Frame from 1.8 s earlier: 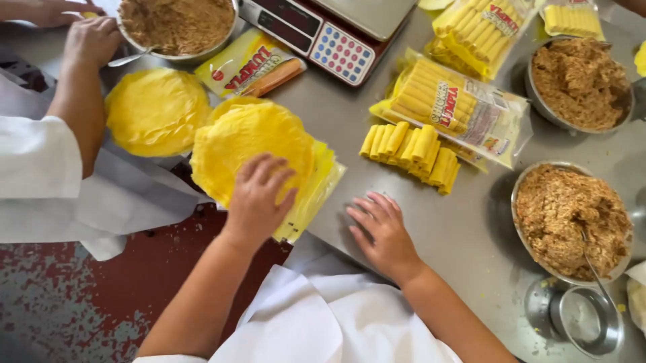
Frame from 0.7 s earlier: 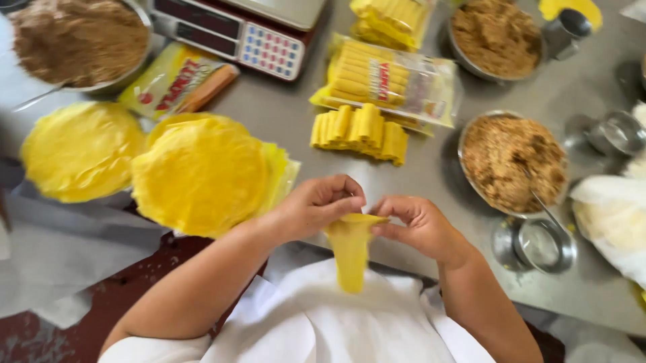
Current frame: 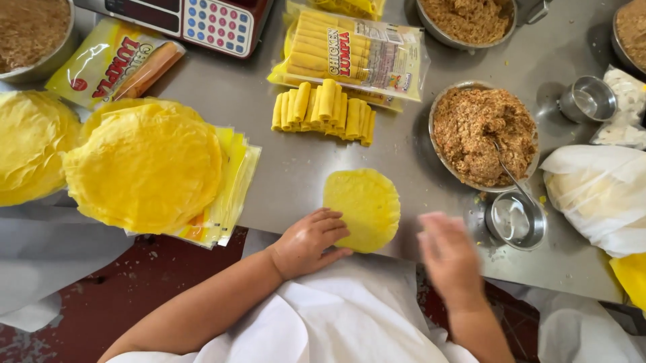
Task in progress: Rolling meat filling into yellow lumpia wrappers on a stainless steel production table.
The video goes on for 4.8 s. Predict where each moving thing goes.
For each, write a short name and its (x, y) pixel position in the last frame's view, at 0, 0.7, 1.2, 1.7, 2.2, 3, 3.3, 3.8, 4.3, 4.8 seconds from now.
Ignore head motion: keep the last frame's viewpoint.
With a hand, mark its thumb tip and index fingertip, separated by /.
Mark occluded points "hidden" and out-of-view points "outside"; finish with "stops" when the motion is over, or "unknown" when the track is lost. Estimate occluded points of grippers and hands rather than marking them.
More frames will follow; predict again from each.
metal fork: (511, 174) (511, 174) (511, 174) (511, 174) (511, 174) (536, 138) (525, 147) (495, 175) (402, 225) (532, 160)
portion of meat filling: hidden hidden hidden hidden hidden hidden hidden (455, 158) (356, 227) (356, 227)
left hand: (351, 252)/(349, 232) (352, 242)/(341, 187) (350, 245)/(342, 187) (355, 248)/(342, 183) (341, 266)/(349, 194) (341, 237)/(344, 233) (343, 237)/(344, 233) (341, 237)/(343, 234) (342, 237)/(336, 235) (345, 242)/(346, 235)
right hand: (421, 236)/(421, 219) (344, 213)/(352, 175) (474, 215)/(501, 204) (364, 203)/(369, 178) (371, 218)/(387, 184) (564, 167)/(556, 154) (533, 151)/(530, 149) (506, 188)/(500, 177) (426, 233)/(421, 230) (549, 173)/(550, 169)

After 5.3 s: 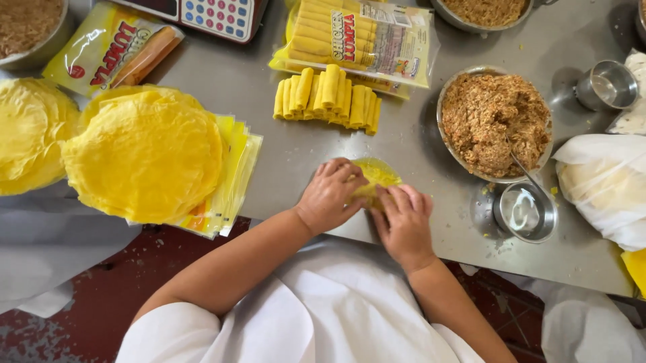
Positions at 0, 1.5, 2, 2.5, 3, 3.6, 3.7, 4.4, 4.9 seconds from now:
yellow lumpia wrapper: (371, 184) (364, 183) (367, 184) (370, 177) (370, 171) (372, 161) (372, 165) (347, 169) (310, 83)
left hand: (364, 203)/(363, 186) (353, 198)/(352, 193) (359, 202)/(359, 195) (362, 189)/(360, 182) (356, 176)/(363, 167) (364, 166)/(370, 157) (364, 172)/(370, 159) (351, 171)/(352, 164) (311, 71)/(311, 65)
right hand: (372, 209)/(376, 189) (371, 216)/(362, 204) (366, 209)/(367, 191) (374, 199)/(372, 189) (382, 180)/(378, 169) (379, 171)/(380, 157) (377, 174)/(379, 160) (355, 181)/(356, 166) (345, 180)/(347, 166)

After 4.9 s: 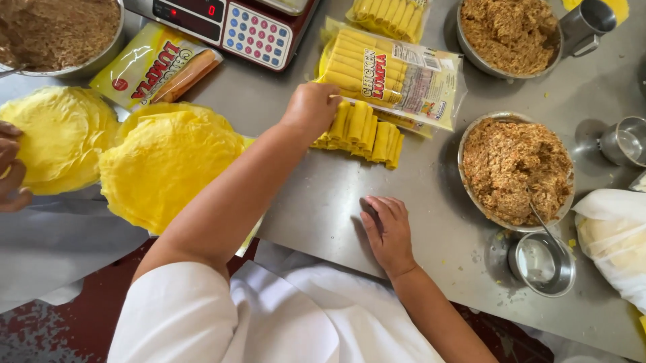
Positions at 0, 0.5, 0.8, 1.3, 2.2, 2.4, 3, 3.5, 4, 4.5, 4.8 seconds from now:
yellow lumpia wrapper: hidden (172, 164) (172, 164) (172, 164) (316, 227) (387, 251) (379, 227) (379, 227) (371, 225) (380, 226) (384, 218)
left hand: (339, 101)/(339, 96) (212, 196)/(201, 179) (226, 177)/(214, 166) (227, 173)/(220, 169) (311, 208)/(314, 205) (390, 204)/(396, 203) (353, 267)/(359, 251) (370, 253)/(367, 213) (368, 261)/(361, 203) (362, 267)/(358, 263) (369, 244)/(367, 248)
right hand: (363, 213)/(366, 199) (364, 211)/(365, 204) (372, 211)/(370, 205) (371, 209)/(371, 206) (380, 242)/(388, 186) (387, 250)/(402, 246) (413, 273)/(403, 254) (507, 245)/(514, 240) (360, 222)/(384, 183) (546, 231)/(563, 226) (543, 228)/(541, 206)

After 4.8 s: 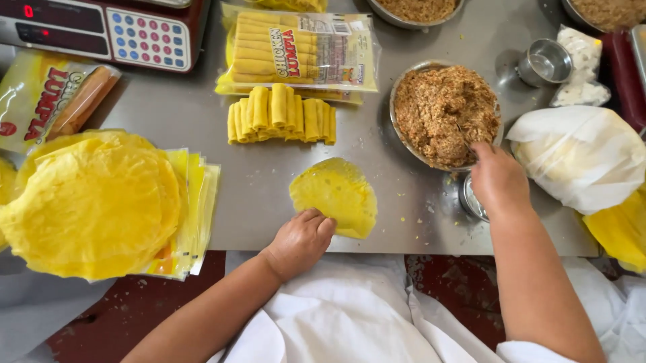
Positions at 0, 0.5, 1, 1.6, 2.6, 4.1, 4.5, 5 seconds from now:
metal fork: (474, 149) (499, 141) (505, 136) (377, 218) (469, 165) (368, 220) (359, 219) (407, 193)
portion of meat filling: hidden hidden (471, 113) (336, 218) (332, 219) stops
left hand: (326, 227)/(324, 232) (318, 240)/(323, 235) (318, 237)/(323, 236) (313, 238)/(313, 237) (313, 241)/(316, 236) (315, 241)/(313, 238) (316, 240)/(314, 238) (315, 240)/(318, 236)
right hand: (481, 166)/(475, 146) (520, 163)/(512, 153) (518, 146)/(513, 136) (402, 225)/(392, 220) (488, 177)/(482, 165) (390, 225)/(379, 224) (382, 225)/(373, 221) (397, 201)/(390, 194)

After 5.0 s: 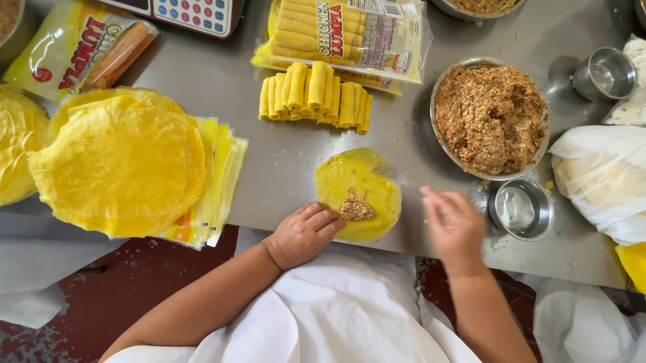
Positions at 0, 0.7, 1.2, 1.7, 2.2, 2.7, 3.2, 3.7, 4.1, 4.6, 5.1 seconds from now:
yellow lumpia wrapper: (357, 193) (369, 178) (360, 179) (360, 178) (364, 173) (367, 176) (367, 168) (368, 161) (364, 170) (370, 168) (361, 169)
metal fork: (442, 193) (519, 166) stops
left hand: (338, 229)/(341, 224) (365, 188)/(362, 169) (343, 198)/(339, 181) (331, 193)/(333, 193) (355, 193)/(357, 187) (357, 190)/(358, 181) (357, 182)/(355, 163) (359, 164)/(357, 150) (355, 164)/(352, 162) (358, 171)/(362, 162) (363, 180)/(359, 156)
right hand: (427, 201)/(421, 192) (373, 203)/(377, 185) (378, 202)/(378, 193) (393, 207)/(385, 199) (372, 210)/(361, 195) (366, 202)/(374, 173) (370, 190)/(370, 178) (382, 175)/(377, 163) (376, 173)/(376, 167) (372, 179)/(374, 158) (360, 179)/(368, 157)

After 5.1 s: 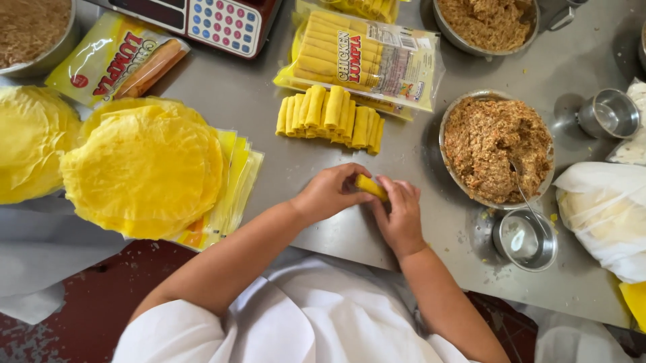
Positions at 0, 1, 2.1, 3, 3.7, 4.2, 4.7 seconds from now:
yellow lumpia wrapper: (370, 188) (271, 114) stops
yellow lumpia wrapper: (143, 171) (143, 171) (241, 174) (361, 223) stops
left hand: (372, 199)/(369, 176) (139, 117)/(133, 93) (217, 163)/(217, 153) (345, 266)/(346, 248) (352, 255)/(342, 204) (354, 256)/(342, 203) (337, 264)/(357, 235)
right hand: (368, 197)/(378, 176) (417, 237)/(410, 231) (422, 236)/(420, 228) (395, 266)/(384, 250) (376, 215)/(385, 192) (352, 225)/(374, 187) (527, 215)/(536, 207)

